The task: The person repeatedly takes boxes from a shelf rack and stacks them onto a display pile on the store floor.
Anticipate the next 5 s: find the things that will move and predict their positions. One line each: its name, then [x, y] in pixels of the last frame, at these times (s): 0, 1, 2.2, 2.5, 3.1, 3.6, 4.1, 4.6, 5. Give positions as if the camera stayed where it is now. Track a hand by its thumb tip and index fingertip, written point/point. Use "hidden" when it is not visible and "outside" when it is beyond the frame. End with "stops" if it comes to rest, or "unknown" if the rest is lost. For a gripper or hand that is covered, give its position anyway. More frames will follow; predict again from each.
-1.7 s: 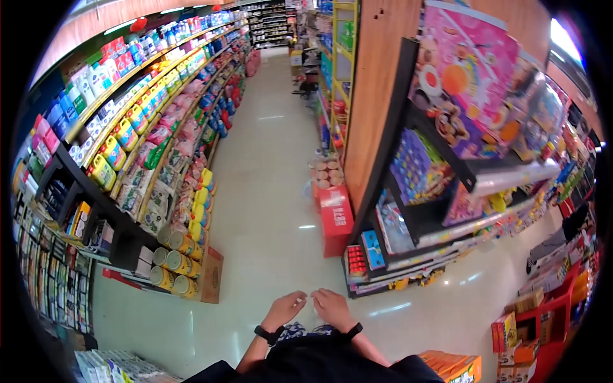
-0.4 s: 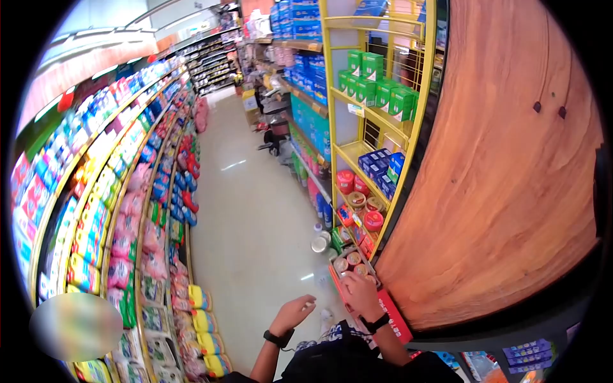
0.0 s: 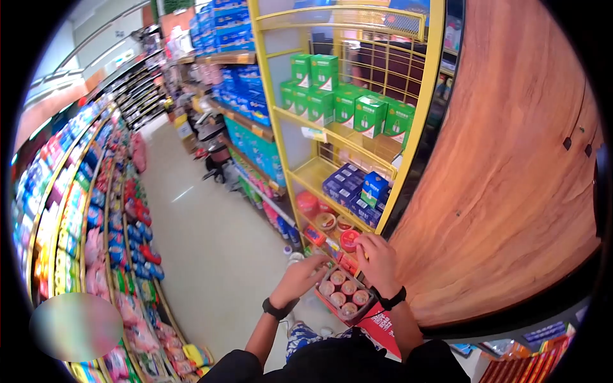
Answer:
small green carton: [370, 115] [366, 114] outside outside outside hidden hidden hidden hidden
left hand: [326, 270]/[328, 259] [355, 123]/[358, 104] outside outside outside unknown
right hand: [358, 246]/[357, 242] [369, 132]/[374, 113] outside outside outside unknown

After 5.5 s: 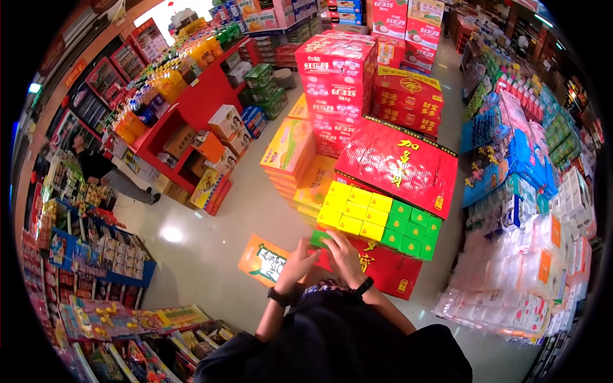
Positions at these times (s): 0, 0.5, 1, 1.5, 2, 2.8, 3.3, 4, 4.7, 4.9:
left hand: [319, 251]/[314, 240] [317, 243]/[314, 231] [319, 246]/[317, 230] [319, 255]/[310, 234] [352, 303]/[349, 293] outside outside unknown
right hand: [330, 251]/[324, 240] [333, 247]/[326, 234] [330, 252]/[325, 237] [329, 275]/[326, 263] [360, 311]/[356, 307] outside outside unknown

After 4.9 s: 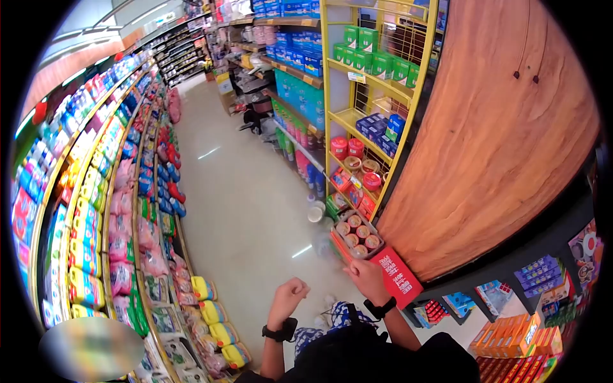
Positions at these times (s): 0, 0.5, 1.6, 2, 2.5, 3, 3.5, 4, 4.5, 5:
small green carton: hidden hidden [428, 75] [426, 80] [399, 68] [399, 258] outside outside outside outside
left hand: [307, 289]/[294, 293] [312, 200]/[300, 199] [404, 85]/[419, 71] [412, 89]/[424, 76] [392, 76]/[398, 59] [386, 265]/[411, 255] outside outside outside outside
right hand: [343, 271]/[358, 273] [341, 190]/[350, 195] [417, 89]/[427, 75] [416, 87]/[425, 73] [392, 77]/[393, 58] [386, 264]/[407, 257] [390, 380]/outside outside outside unknown

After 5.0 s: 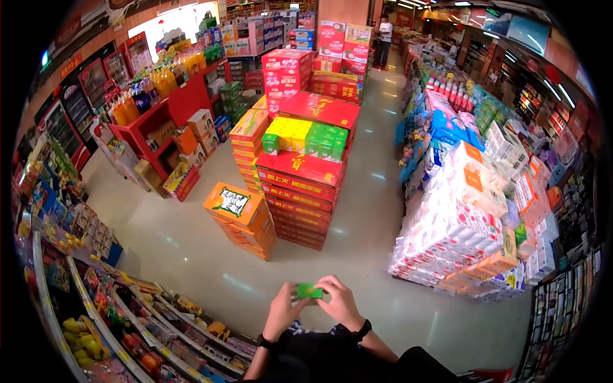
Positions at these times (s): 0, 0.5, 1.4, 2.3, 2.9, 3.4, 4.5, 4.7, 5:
small green carton: [309, 291] [283, 204] [283, 142] stops
left hand: [308, 299]/[297, 285] [279, 216]/[275, 204] [283, 159]/[276, 150] [287, 162]/[286, 156] [248, 215]/[242, 215] [266, 312]/[263, 319] outside outside outside
right hand: [317, 298]/[317, 287] [286, 210]/[288, 200] [286, 145]/[288, 138] [286, 145]/[287, 141] [246, 186]/[246, 185] [264, 303]/[262, 304] outside outside unknown

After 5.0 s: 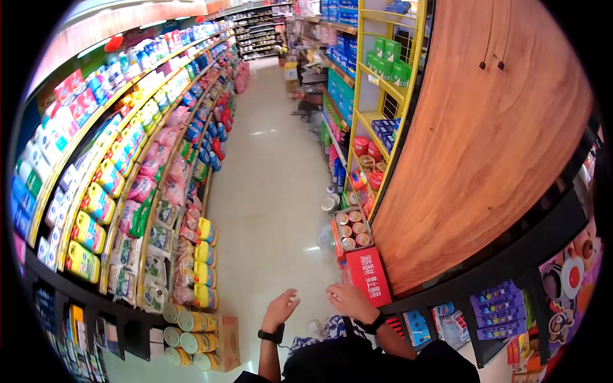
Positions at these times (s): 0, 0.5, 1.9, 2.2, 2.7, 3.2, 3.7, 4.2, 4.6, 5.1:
small green carton: hidden hidden [420, 79] [416, 79] [392, 73] [347, 209] [314, 352] outside outside hidden
left hand: [299, 300]/[295, 292] [300, 229]/[299, 225] [414, 85]/[422, 78] [409, 85]/[417, 75] [386, 82]/[392, 65] [341, 213]/[356, 209] [313, 344]/[324, 356] outside outside unknown
right hand: [329, 296]/[328, 291] [339, 205]/[340, 203] [418, 89]/[428, 77] [418, 89]/[424, 75] [393, 82]/[397, 70] [339, 212]/[354, 208] [309, 345]/[311, 359] outside outside unknown

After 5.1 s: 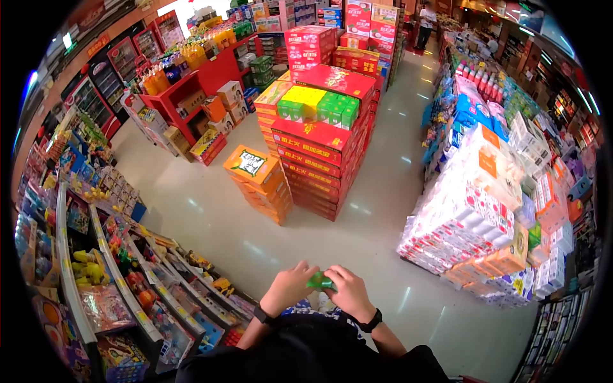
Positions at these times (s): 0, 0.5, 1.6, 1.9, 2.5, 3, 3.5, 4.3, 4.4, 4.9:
small green carton: [321, 282] [323, 214] [307, 117] [309, 112] [309, 112] [308, 111] [308, 110] [306, 112] [306, 112] hidden
left hand: [316, 287]/[317, 271] [316, 219]/[316, 209] [301, 125]/[304, 112] [305, 121]/[309, 116] [302, 125]/[308, 118] [301, 124]/[308, 115] [304, 122]/[309, 110] [280, 187]/[270, 181] [283, 208]/[270, 206] [295, 291]/[287, 298]
right hand: [326, 288]/[325, 275] [325, 217]/[325, 203] [312, 120]/[310, 112] [315, 117]/[313, 108] [311, 116]/[310, 109] [311, 115]/[310, 107] [313, 116]/[311, 109] [288, 176]/[285, 176] [290, 197]/[287, 197] [287, 275]/[286, 277]

